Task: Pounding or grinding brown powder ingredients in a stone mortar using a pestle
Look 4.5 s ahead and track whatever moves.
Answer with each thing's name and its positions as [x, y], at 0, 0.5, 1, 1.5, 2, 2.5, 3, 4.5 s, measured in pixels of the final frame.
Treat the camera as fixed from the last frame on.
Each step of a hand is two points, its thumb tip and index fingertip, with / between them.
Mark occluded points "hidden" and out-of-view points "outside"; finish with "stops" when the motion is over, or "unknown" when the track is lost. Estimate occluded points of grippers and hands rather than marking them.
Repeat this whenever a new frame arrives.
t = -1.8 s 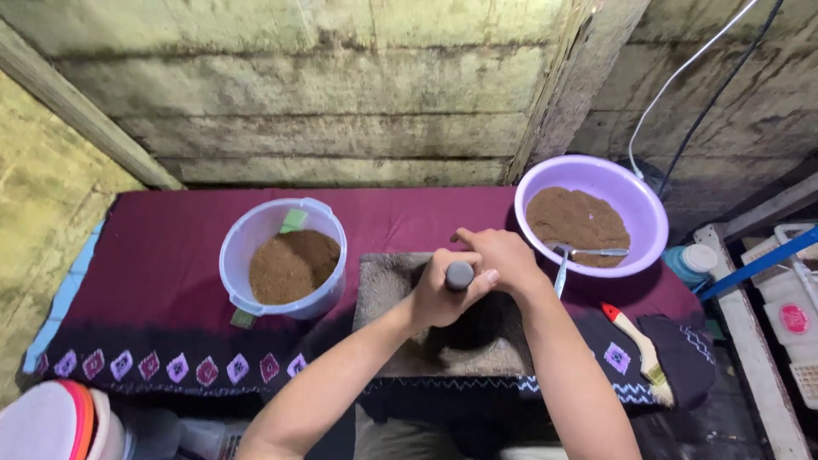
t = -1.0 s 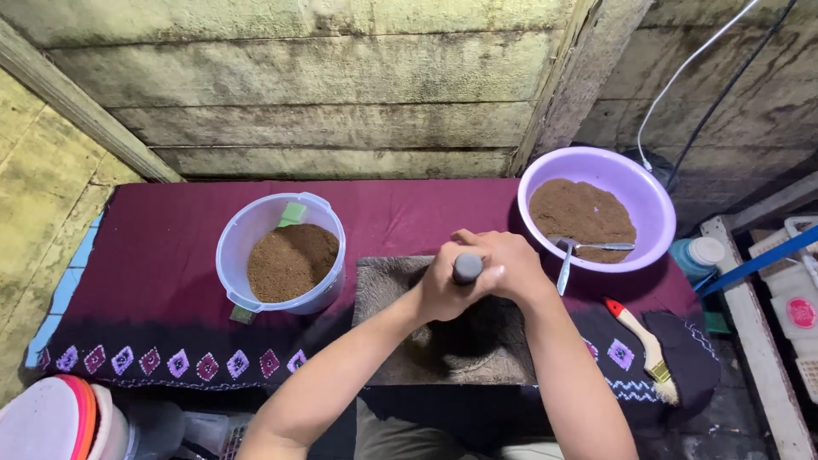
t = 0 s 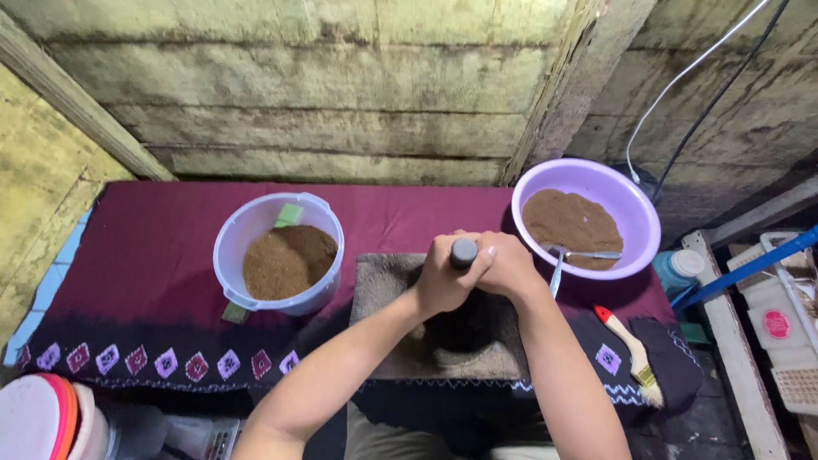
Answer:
dark grey pestle: [463, 262] [454, 267] [466, 273] [452, 274] [460, 273] [454, 274] [466, 281] [452, 271]
left hand: [493, 249]/[472, 274] [501, 249]/[469, 281] [499, 258]/[473, 278] [496, 257]/[467, 283] [495, 262]/[470, 281] [500, 260]/[473, 285] [503, 274]/[478, 289] [488, 240]/[471, 259]
right hand: [461, 271]/[466, 262] [457, 269]/[468, 262] [454, 250]/[463, 258] [462, 268]/[459, 255] [457, 257]/[459, 254] [461, 263]/[458, 252] [471, 268]/[456, 243] [457, 268]/[477, 272]

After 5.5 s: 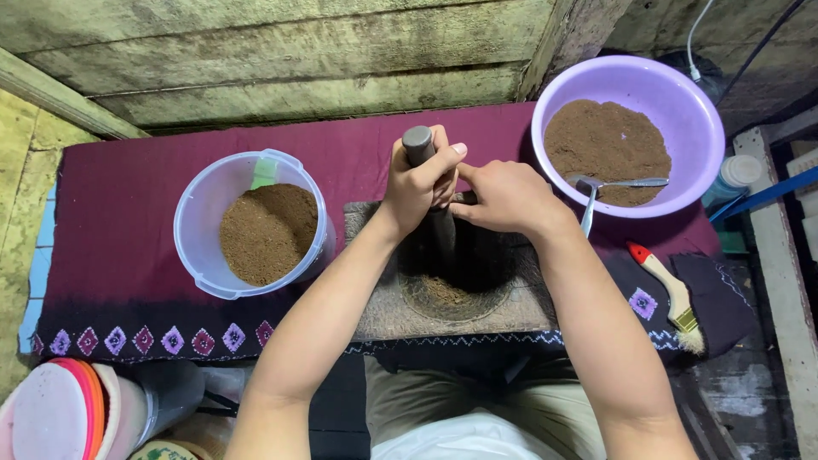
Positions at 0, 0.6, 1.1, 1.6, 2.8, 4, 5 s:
dark grey pestle: [436, 211] [434, 214] [432, 214] [431, 212] [453, 204] [455, 206] [467, 209]
left hand: [464, 144]/[442, 171] [457, 141]/[436, 170] [452, 139]/[432, 169] [450, 137]/[432, 167] [435, 161]/[469, 107] [494, 219]/[418, 89] [511, 230]/[523, 184]
right hand: [448, 206]/[471, 189] [442, 207]/[463, 184] [445, 208]/[459, 179] [453, 183]/[442, 181] [473, 164]/[488, 89] [439, 169]/[478, 66] [532, 132]/[448, 89]

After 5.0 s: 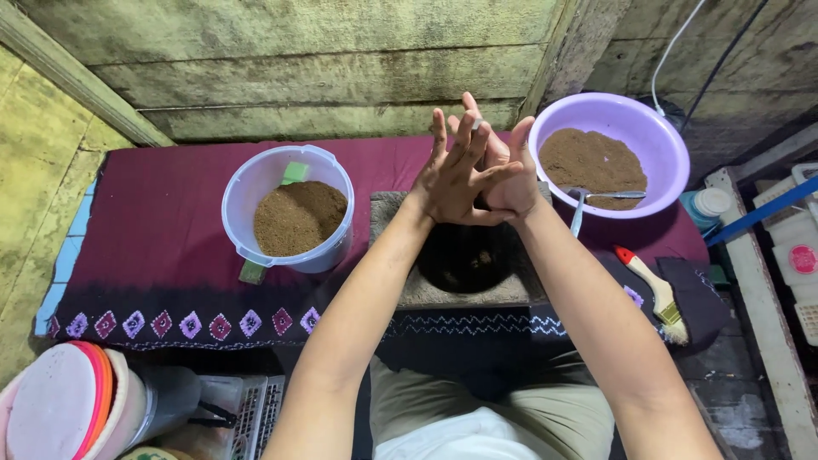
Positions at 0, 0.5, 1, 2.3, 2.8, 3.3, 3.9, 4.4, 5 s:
dark grey pestle: [478, 189] [490, 203] [506, 218] [508, 270] [475, 258] [505, 285] [505, 340] [473, 308] [471, 282]
left hand: [513, 216]/[525, 166] [508, 217]/[516, 166] [500, 222]/[497, 129] [491, 140]/[482, 99] [496, 164]/[487, 165] [493, 166]/[492, 161] [496, 186]/[477, 186] [491, 183]/[482, 185] [487, 174]/[479, 177]
right hand: [532, 118]/[467, 92] [587, 173]/[509, 133] [540, 262]/[556, 192] [575, 322]/[583, 350] [484, 254]/[495, 281] [561, 292]/[577, 320] [554, 389]/[552, 424] [477, 303]/[483, 336] [461, 269]/[483, 300]

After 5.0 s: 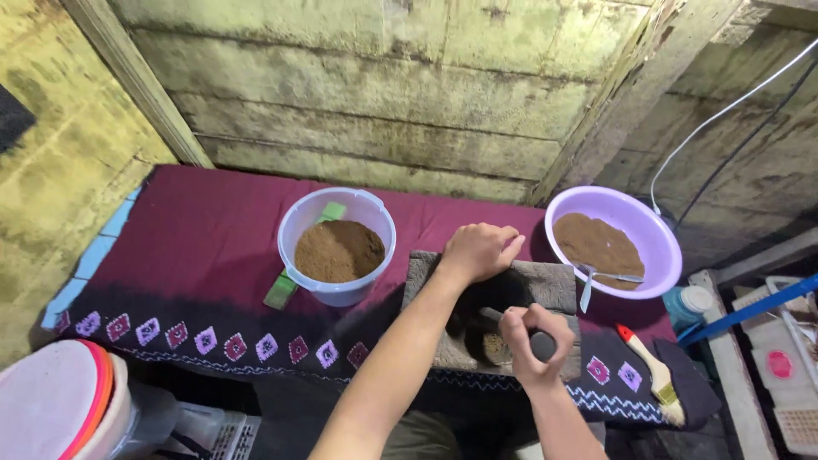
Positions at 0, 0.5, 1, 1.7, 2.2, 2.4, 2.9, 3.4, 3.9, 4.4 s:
dark grey pestle: [514, 327] [555, 343] [516, 308] [514, 291] [566, 279] [516, 273] [525, 283] [496, 267] [503, 254] [513, 261]
left hand: [519, 240]/[509, 242] [512, 233]/[499, 240] [512, 225]/[504, 232] [516, 230]/[509, 229] [518, 231]/[507, 224] [513, 237]/[496, 231] [499, 231]/[483, 231] [502, 227]/[487, 230] stops
right hand: [506, 314]/[522, 345] [553, 323]/[555, 351] [496, 281]/[520, 307] [496, 261]/[523, 287] [563, 270]/[582, 288] [508, 240]/[518, 272] [518, 262]/[534, 294] [487, 244]/[503, 272] [496, 232]/[508, 253] [505, 243]/[523, 271]

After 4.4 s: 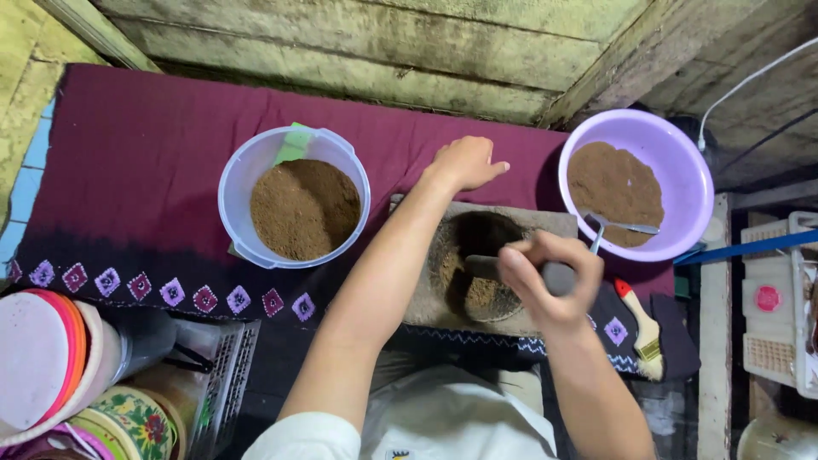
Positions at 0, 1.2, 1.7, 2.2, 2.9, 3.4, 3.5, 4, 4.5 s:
dark grey pestle: [511, 271] [486, 264] [545, 296] [495, 267] [501, 269] [556, 288] [512, 271] [540, 282] [504, 259]
right hand: [503, 246]/[522, 284] [473, 240]/[489, 273] [617, 363]/[611, 353] [515, 239]/[535, 275] [515, 233]/[527, 258] [618, 282]/[629, 314] [532, 244]/[560, 254] [611, 305]/[640, 319] [516, 220]/[531, 257]

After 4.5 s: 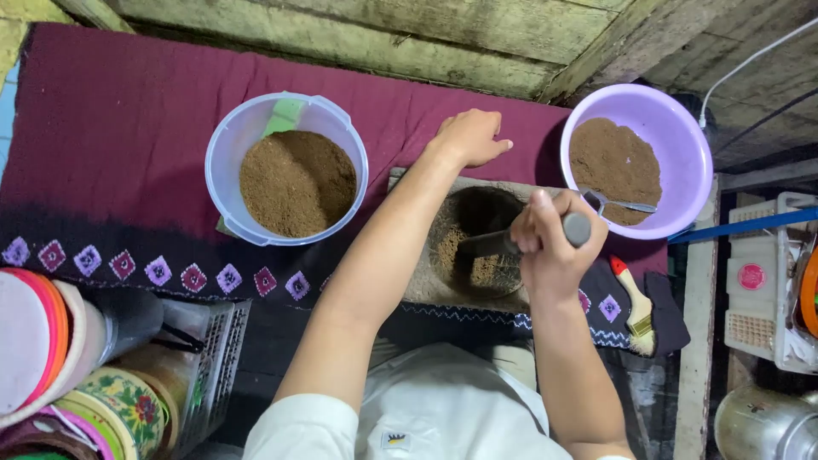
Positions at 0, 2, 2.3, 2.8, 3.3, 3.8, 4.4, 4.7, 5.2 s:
dark grey pestle: [516, 239] [579, 284] [504, 248] [571, 289] [512, 267] [503, 259] [550, 287] [490, 253] [529, 299]
right hand: [531, 199]/[545, 237] [651, 320]/[673, 335] [520, 216]/[532, 236] [645, 313]/[655, 329] [535, 244]/[542, 269] [519, 240]/[545, 247] [607, 298]/[619, 308] [471, 242]/[496, 244] [559, 317]/[585, 334]

